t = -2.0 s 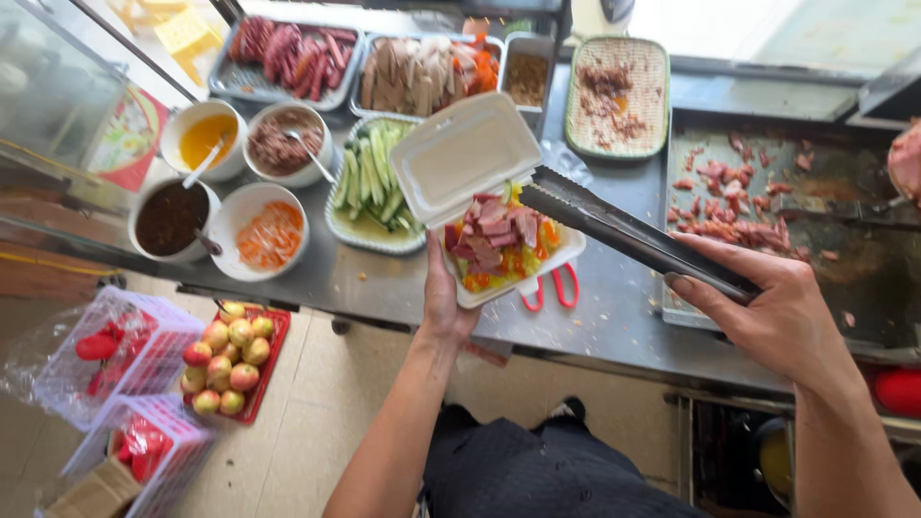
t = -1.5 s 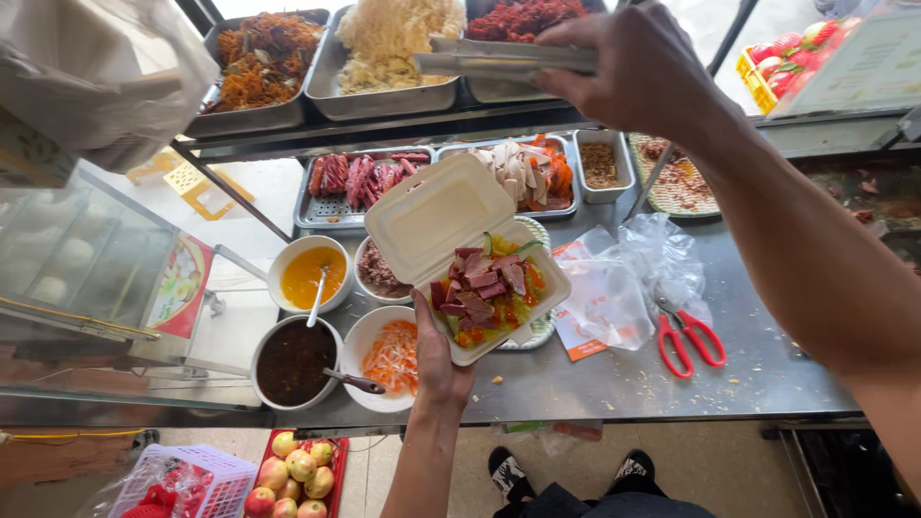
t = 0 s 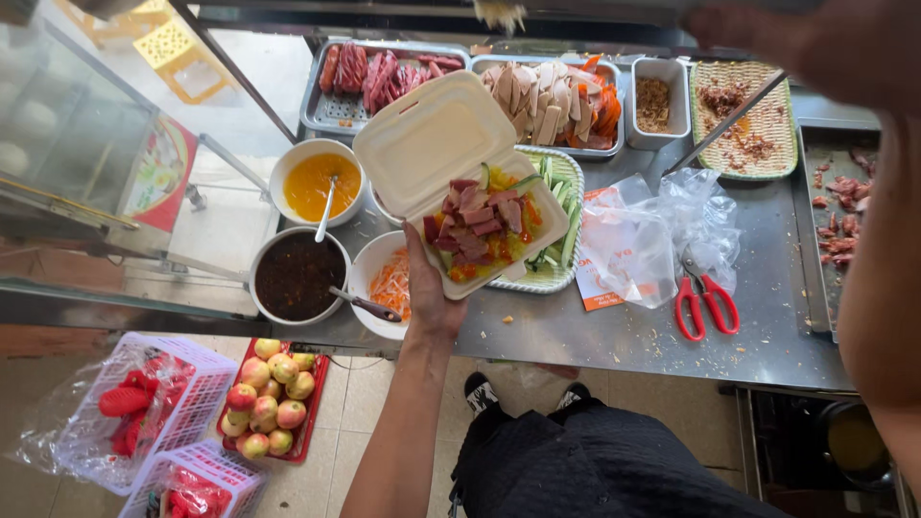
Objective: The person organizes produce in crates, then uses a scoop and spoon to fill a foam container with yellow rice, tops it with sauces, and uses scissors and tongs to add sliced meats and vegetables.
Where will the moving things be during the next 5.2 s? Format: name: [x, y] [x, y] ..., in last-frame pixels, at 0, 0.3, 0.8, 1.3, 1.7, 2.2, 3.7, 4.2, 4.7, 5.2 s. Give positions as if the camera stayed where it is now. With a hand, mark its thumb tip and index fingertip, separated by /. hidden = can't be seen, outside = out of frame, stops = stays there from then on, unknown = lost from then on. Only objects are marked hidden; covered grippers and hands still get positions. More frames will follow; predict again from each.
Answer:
white foam clamshell container: [459, 187] [500, 206] [539, 214] [608, 218] [666, 214] [674, 204] [690, 212] [704, 217] [722, 212] [695, 209]
metal tongs: hidden [640, 260] [707, 283] [740, 333] [821, 330] [855, 210] [833, 197] [902, 191] [903, 258] [851, 261]
clump of pale meat floss: [499, 14] [520, 243] [575, 257] [632, 262] [680, 255] [685, 243] [703, 246] [724, 251] [745, 255] [716, 258]
pinch of fried shallots: hidden hidden hidden hidden hidden hidden [785, 161] [849, 150] [809, 223] [742, 235]
left hand: [407, 226]/[444, 199] [449, 245]/[484, 220] [482, 251]/[516, 229] [546, 243]/[585, 232] [605, 234]/[638, 225] [626, 239]/[650, 217] [649, 247]/[665, 226] [659, 245]/[678, 226] [675, 243]/[699, 226] [645, 249]/[670, 228]
right hand: [702, 68]/[709, 37] [701, 289]/[695, 247] [760, 333]/[764, 288] [789, 387]/[801, 340] [857, 376]/[872, 329] [856, 234]/[876, 215] [850, 223]/[858, 205] outside outside [907, 302]/[902, 258]

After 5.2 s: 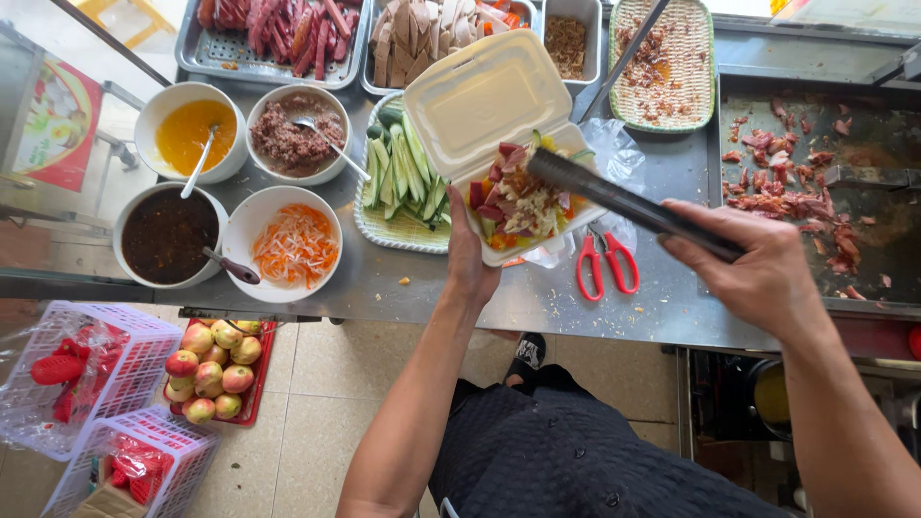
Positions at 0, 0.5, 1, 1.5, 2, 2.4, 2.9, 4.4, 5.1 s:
white foam clamshell container: [505, 148] [324, 143] [308, 107] [309, 99] [329, 101] [315, 85] [304, 83] [335, 103] [347, 81]
metal tongs: [627, 203] [491, 73] [467, 79] [475, 80] [467, 110] [465, 73] [483, 69] [501, 123] [526, 86]
clump of pale meat floss: [527, 201] [360, 182] [346, 157] [343, 153] [345, 162] [335, 144] [327, 140] [378, 159] [371, 139]
pinch of fried shallots: [524, 176] [357, 167] [357, 130] [355, 126] [347, 136] [341, 120] [332, 114] [374, 129] [372, 114]
slice of pork roll: hidden hidden hidden [430, 49] [364, 125] [381, 99] [380, 95] [405, 101] [400, 104]
slice of pork roll: hidden hidden hidden hidden hidden hidden [436, 32] [359, 162] [358, 144]
left hand: [447, 191]/[489, 169] [277, 197]/[310, 163] [258, 155]/[302, 131] [258, 147]/[303, 123] [265, 136]/[314, 116] [254, 126]/[301, 103] [245, 128]/[292, 105] [279, 154]/[322, 128] [285, 116]/[332, 100]
right hand: [669, 245]/[671, 200] [509, 100]/[524, 74] [482, 104]/[484, 75] [488, 105]/[504, 85] [520, 131]/[513, 91] [501, 111]/[506, 75] [493, 96]/[505, 73] [530, 163]/[536, 125] [526, 106]/[546, 93]

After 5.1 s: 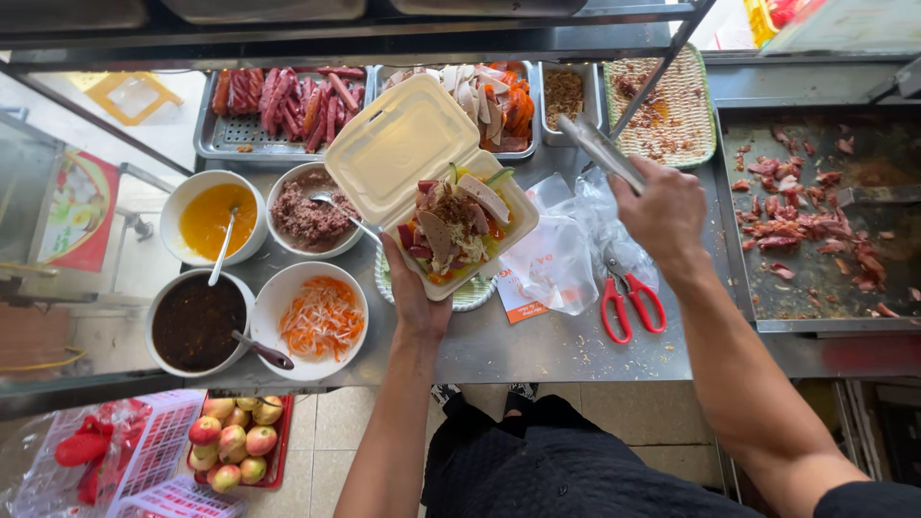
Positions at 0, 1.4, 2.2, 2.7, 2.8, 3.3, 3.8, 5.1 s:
white foam clamshell container: [430, 189] [416, 184] [149, 435] [172, 441] [172, 436] [196, 395] [190, 382] [205, 378]
metal tongs: [604, 154] [473, 248] [285, 408] [249, 412] [245, 414] outside outside [111, 503]
slice of pork roll: [485, 197] hidden [211, 391] [230, 412] [233, 408] [247, 370] hidden [253, 350]
slice of pork roll: [435, 235] [437, 220] [198, 450] [235, 448] [239, 440] [267, 385] hidden hidden
clump of brown shredded meat: hidden [422, 208] [196, 425] [218, 437] [222, 433] [237, 391] hidden hidden
bunch of pickled carrot and radish: hidden hidden hidden hidden [288, 341] [130, 404] [174, 456] [260, 377]
left hand: [383, 237]/[416, 207] [364, 224]/[406, 198] outside/[161, 444] outside/[185, 458] outside/[186, 451] [174, 475]/[204, 409] [172, 463]/[211, 391] [187, 455]/[211, 392]
right hand: [610, 174]/[624, 156] [558, 273]/[566, 229] [389, 331]/[385, 302] [355, 331]/[347, 307] [352, 330]/[344, 305] [289, 375]/[272, 337] [322, 414]/[301, 374] [329, 342]/[315, 305]

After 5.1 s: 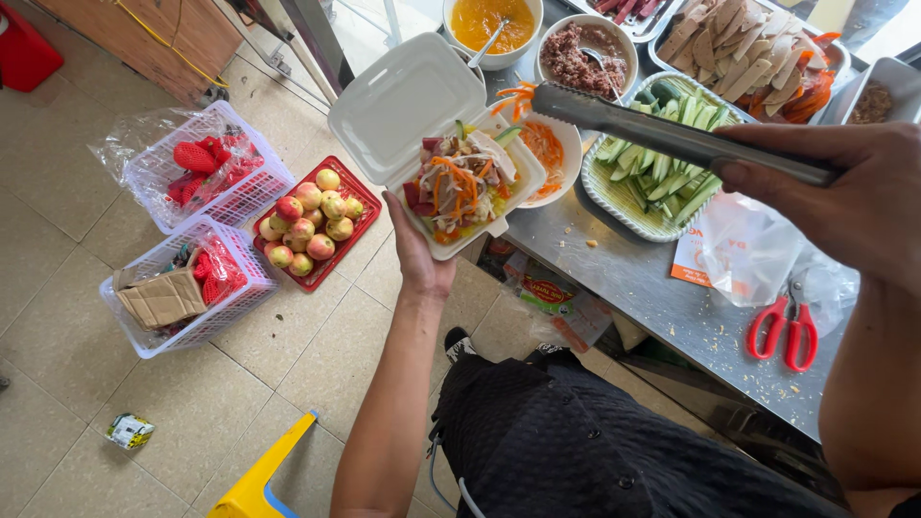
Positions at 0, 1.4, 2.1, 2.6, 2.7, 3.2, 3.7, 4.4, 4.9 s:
white foam clamshell container: [436, 147] [340, 192] [329, 195] [323, 190] [321, 191] [307, 188] [286, 206] [275, 180] [291, 193]
metal tongs: [676, 138] [664, 121] [686, 148] stops
sauce ladle with dark handle: [474, 162] [474, 162] [469, 84] [496, 56] [491, 57] [453, 166] [447, 108] [415, 223] [465, 108]
slice of pork roll: [494, 154] [411, 207] hidden hidden hidden hidden hidden hidden hidden
bunch of pickled carrot and radish: [455, 184] [367, 238] [370, 232] [366, 221] [365, 218] [359, 218] [352, 217] [338, 199] [331, 213]
bunch of pickled carrot and radish: [515, 99] [390, 207] [388, 199] [383, 189] [380, 186] [369, 185] [355, 184] [353, 179] [352, 176]
left hand: [384, 197]/[417, 164] [291, 262]/[326, 215] [288, 268]/[319, 221] [290, 265]/[316, 222] [290, 266]/[314, 223] [282, 259]/[314, 214] [257, 294]/[290, 236] [246, 263]/[284, 208] [248, 273]/[284, 217]
right hand: [720, 174]/[720, 136] [663, 159]/[688, 135] [506, 99]/[503, 85] [563, 43]/[563, 37] [576, 36]/[573, 32] [567, 111]/[558, 121] [608, 100]/[591, 102] [567, 216]/[560, 198] [518, 138]/[518, 121]

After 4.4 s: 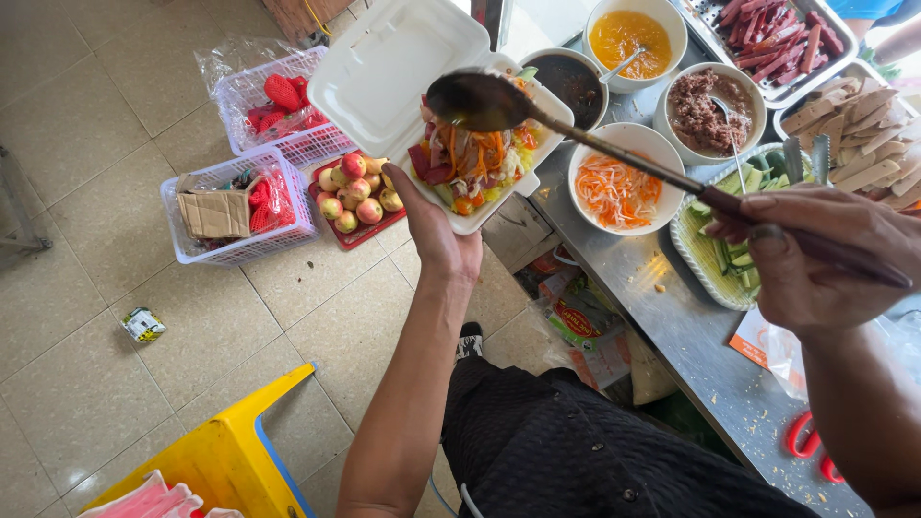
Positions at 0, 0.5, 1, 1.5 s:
white foam clamshell container: [437, 109] [446, 127] [604, 170] [756, 232]
sauce ladle with dark handle: [640, 164] [647, 101] [640, 132] [634, 162]
bunch of pickled carrot and radish: [472, 151] [462, 161] [589, 225] [725, 276]
bunch of pickled carrot and radish: [509, 133] [506, 131] [641, 225] [779, 295]
left hand: [387, 173]/[425, 141] [385, 182]/[424, 148] [510, 186]/[565, 183] [671, 215]/[715, 228]
right hand: [780, 209]/[771, 193] [674, 149]/[678, 134] [659, 199]/[677, 165] [835, 327]/[825, 316]

